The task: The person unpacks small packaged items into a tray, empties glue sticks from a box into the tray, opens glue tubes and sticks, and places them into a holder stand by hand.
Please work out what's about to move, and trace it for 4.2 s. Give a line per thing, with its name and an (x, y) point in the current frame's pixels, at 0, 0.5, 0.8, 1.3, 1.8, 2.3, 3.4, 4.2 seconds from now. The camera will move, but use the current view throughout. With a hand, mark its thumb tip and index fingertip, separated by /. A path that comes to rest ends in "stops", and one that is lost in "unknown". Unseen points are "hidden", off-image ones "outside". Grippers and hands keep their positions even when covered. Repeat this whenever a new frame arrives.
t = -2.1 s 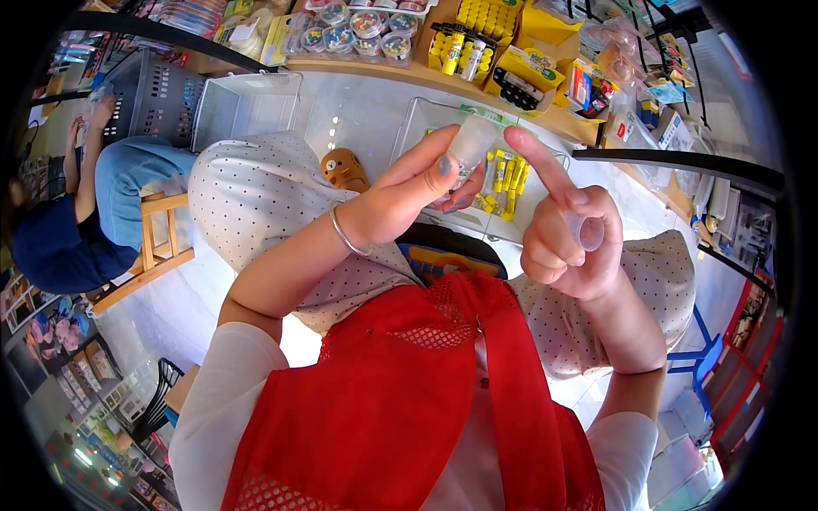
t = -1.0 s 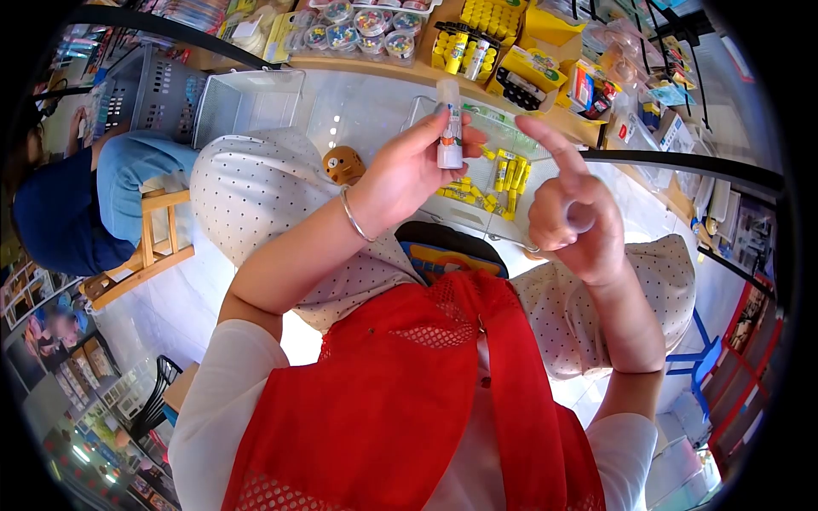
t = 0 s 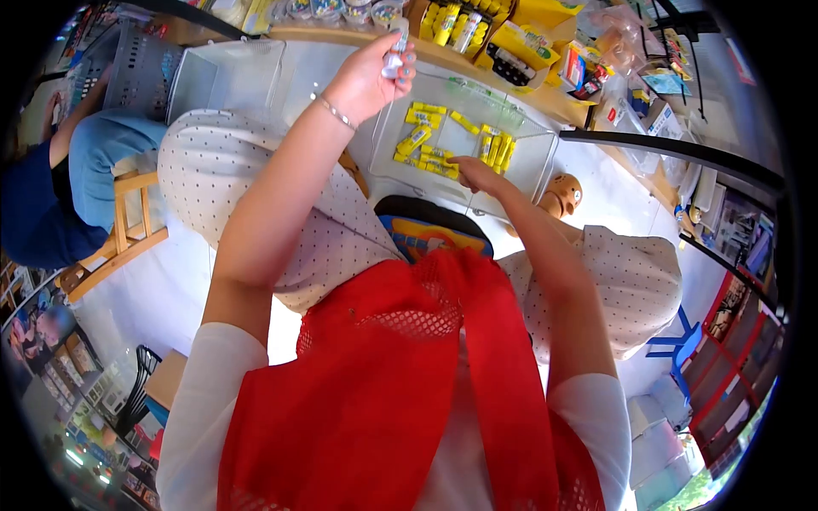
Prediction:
clear glue stick with white base: (395, 51) (402, 64) (399, 64) (419, 43) (466, 57) (471, 82) (454, 74) (464, 83)
left hand: (398, 35)/(412, 49) (407, 19)/(413, 34) (402, 13)/(408, 30) (414, 26)/(439, 44) (458, 42)/(481, 42) (468, 83)/(490, 61) (444, 65)/(464, 64) (448, 68)/(478, 78)
right hand: (458, 166)/(446, 161) (439, 185)/(421, 180) (443, 188)/(425, 183) (461, 185)/(453, 180) (474, 109)/(473, 94) (509, 107)/(493, 144) (477, 113)/(491, 111) (503, 101)/(477, 132)

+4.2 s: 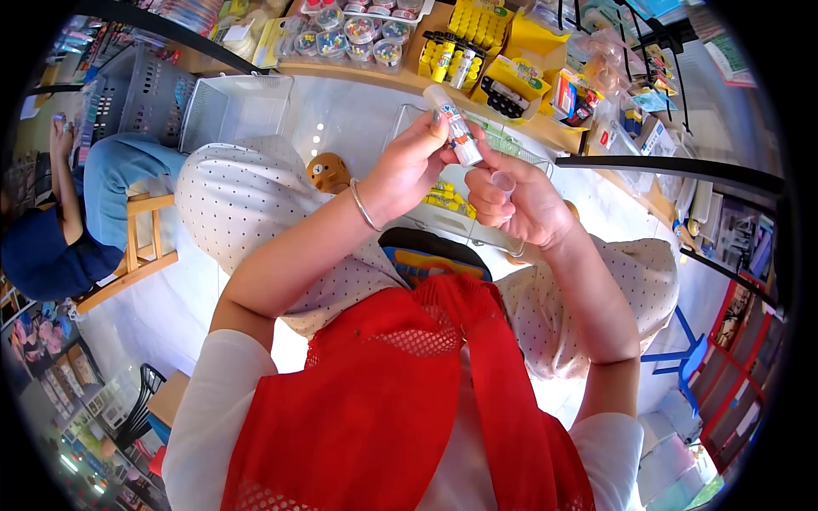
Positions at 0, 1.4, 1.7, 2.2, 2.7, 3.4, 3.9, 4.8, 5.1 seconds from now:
clear glue stick with white base: (452, 125) (468, 158) (469, 164) (478, 187) (513, 129) (534, 161) (535, 167) (576, 176) (593, 160)
translucent glue stick cap: (502, 183) (518, 160) (505, 164) (502, 189) hidden hidden hidden hidden hidden
clear glue stick with white base: (461, 68) (461, 68) (461, 68) (461, 68) (461, 68) (484, 50) (504, 137) (534, 138) (558, 111)
large yellow glue stick: (442, 61) (442, 61) (442, 61) (442, 61) (442, 61) (464, 60) (481, 160) (460, 101) (456, 63)
black holder stand with holes: (452, 47) (452, 47) (452, 47) (452, 47) (452, 47) (468, 36) (484, 126) (465, 112) (472, 105)
left hand: (438, 112)/(466, 119) (469, 175)/(474, 155) (473, 180)/(481, 164) (487, 201)/(495, 188) (506, 138)/(512, 128) (449, 36)/(447, 26) (477, 117)/(471, 104) (442, 77)/(448, 84) (441, 69)/(458, 81)
right hand: (488, 140)/(465, 169) (513, 178)/(506, 127) (523, 158)/(497, 126) (521, 135)/(471, 145) (527, 126)/(519, 143) (519, 157)/(523, 168) (513, 155)/(509, 163) (545, 165)/(550, 147) (561, 145)/(574, 119)

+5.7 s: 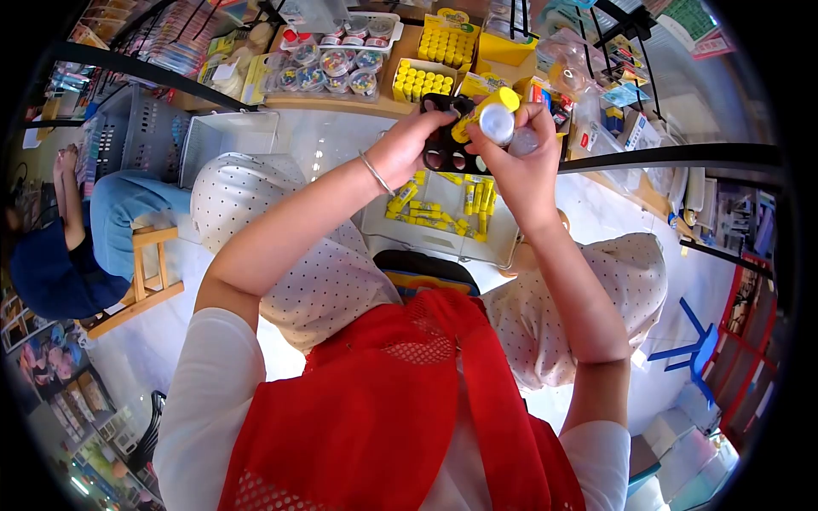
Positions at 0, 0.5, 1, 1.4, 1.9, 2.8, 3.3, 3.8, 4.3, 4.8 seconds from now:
clear glue stick with white base: (523, 142) (556, 142) (504, 144) (500, 147) (548, 127) (487, 146) (480, 143) (502, 131) (482, 138) (476, 144)
clear glue stick with white base: (496, 124) (616, 86) (523, 95) (516, 105) (549, 67) (459, 133) (455, 132) (450, 130) (455, 139) (454, 144)
large yellow glue stick: (484, 114) (553, 80) (476, 104) (471, 112) (451, 89) (465, 106) (465, 102) (460, 96) (459, 109) (464, 116)
black holder stand with holes: (454, 135) (464, 144) (460, 159) (458, 160) (451, 136) (436, 146) (448, 164) (459, 150) (447, 159) (439, 162)
left hand: (449, 112)/(461, 113) (443, 124)/(456, 111) (434, 118)/(454, 129) (436, 117)/(456, 128) (426, 109)/(447, 113) (428, 113)/(438, 117) (437, 129)/(454, 135) (435, 118)/(464, 124) (427, 124)/(453, 132) (432, 125)/(457, 135)
right hand: (473, 128)/(502, 99) (559, 77)/(555, 73) (476, 109)/(487, 100) (469, 115)/(482, 103) (510, 98)/(519, 82) (458, 141)/(471, 123) (449, 146)/(462, 128) (510, 111)/(511, 90) (472, 139)/(481, 112) (462, 159)/(478, 123)

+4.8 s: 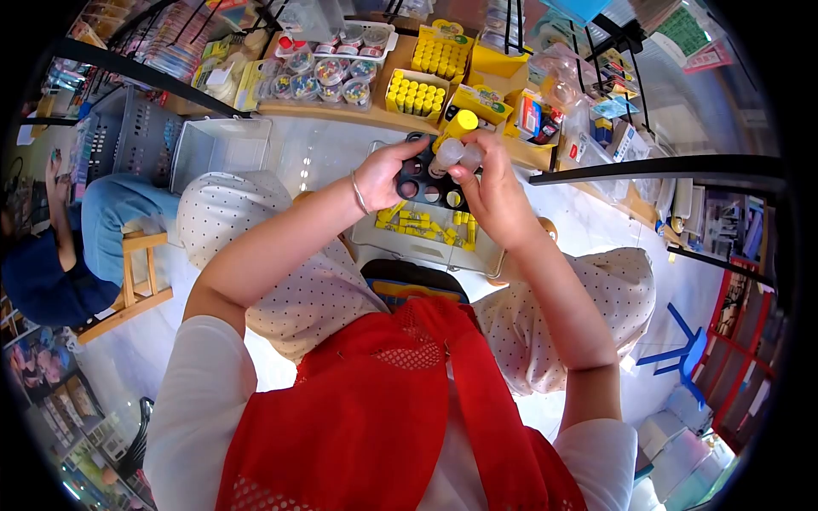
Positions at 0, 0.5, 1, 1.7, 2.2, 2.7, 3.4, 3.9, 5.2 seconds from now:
clear glue stick with white base: (469, 158) hidden hidden (458, 158) (482, 144) hidden hidden (469, 158) (423, 86)
clear glue stick with white base: (446, 157) hidden hidden (433, 142) (438, 161) (446, 173) (446, 169) (438, 172) (401, 113)
large yellow glue stick: (456, 129) (454, 153) (451, 174) (435, 120) (437, 139) (452, 155) (448, 149) (448, 145) (398, 82)
black holder stand with holes: (432, 175) (435, 208) (438, 209) (433, 155) (439, 163) (435, 176) (436, 174) (438, 189) (425, 127)
left hand: (425, 138)/(449, 149) (443, 166)/(457, 174) (440, 171)/(451, 177) (416, 122)/(437, 129) (427, 122)/(449, 134) (436, 134)/(449, 142) (434, 134)/(451, 146) (434, 147)/(458, 160) (393, 97)/(420, 101)
right hand: (454, 173)/(471, 138) (458, 175)/(455, 142) (446, 185)/(468, 130) (469, 159)/(464, 162) (494, 154)/(499, 136) (476, 172)/(483, 165) (475, 170)/(484, 130) (485, 169)/(477, 137) (472, 125)/(475, 119)

